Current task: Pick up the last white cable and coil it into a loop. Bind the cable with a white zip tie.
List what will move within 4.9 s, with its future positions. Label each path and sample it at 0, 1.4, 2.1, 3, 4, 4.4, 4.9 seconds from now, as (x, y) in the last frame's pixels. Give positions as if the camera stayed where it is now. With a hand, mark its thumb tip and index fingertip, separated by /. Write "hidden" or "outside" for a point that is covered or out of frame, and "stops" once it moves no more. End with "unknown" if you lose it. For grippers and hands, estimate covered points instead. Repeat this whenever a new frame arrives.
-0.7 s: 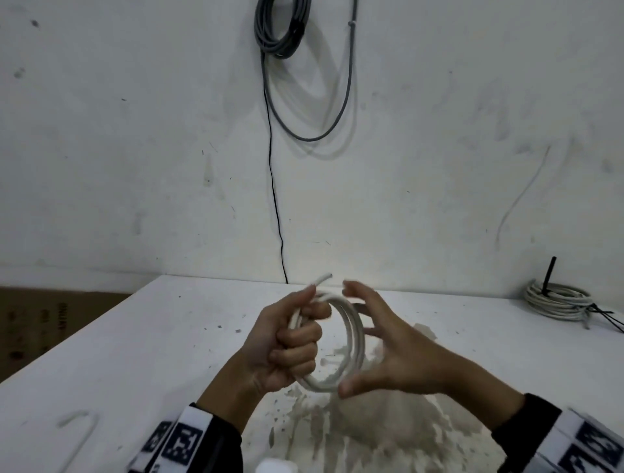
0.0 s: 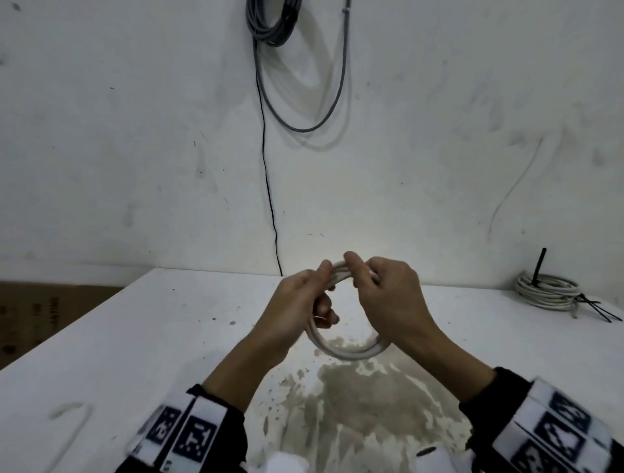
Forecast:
white coiled cable: (349, 312) (289, 323) (38, 449) (138, 404) (385, 348) (377, 339) (378, 328)
white zip tie: (80, 425) (80, 425) (80, 425) (163, 331) (393, 314) (382, 297) (371, 293)
left hand: (330, 262)/(342, 291) (258, 280)/(278, 293) (53, 370)/(71, 382) (152, 341)/(128, 356) (371, 306)/(390, 308) (366, 295)/(384, 293) (356, 294)/(370, 297)
right hand: (347, 250)/(362, 289) (293, 271)/(301, 293) (124, 356)/(123, 380) (168, 324)/(173, 331) (388, 314)/(391, 300) (378, 304)/(390, 287) (372, 320)/(365, 289)

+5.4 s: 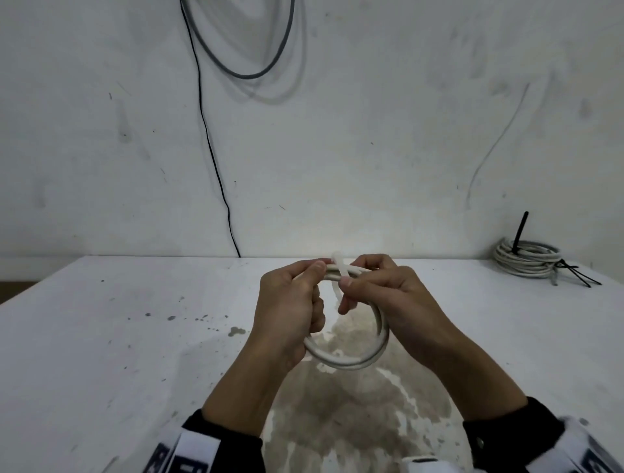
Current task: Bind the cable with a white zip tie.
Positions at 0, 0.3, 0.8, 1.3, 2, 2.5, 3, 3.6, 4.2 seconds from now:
white coiled cable: (345, 318) (346, 319) (342, 321) (337, 320) (330, 324) (332, 319) (336, 326) (342, 367) (344, 353)
white zip tie: (339, 273) (340, 273) (352, 269) (366, 292) (361, 301) (336, 279) (343, 281) (380, 292) (371, 288)
left hand: (318, 266)/(335, 268) (318, 266)/(337, 268) (333, 260)/(350, 255) (344, 268)/(359, 267) (343, 276)/(360, 262) (313, 259)/(335, 261) (332, 261)/(355, 254) (350, 296)/(380, 300) (346, 285)/(378, 283)
right hand: (338, 283)/(339, 309) (338, 285)/(338, 310) (357, 271)/(362, 291) (365, 263)/(382, 282) (346, 257)/(333, 282) (337, 284)/(332, 254) (348, 266)/(361, 271) (390, 242)/(395, 248) (374, 249)/(368, 261)

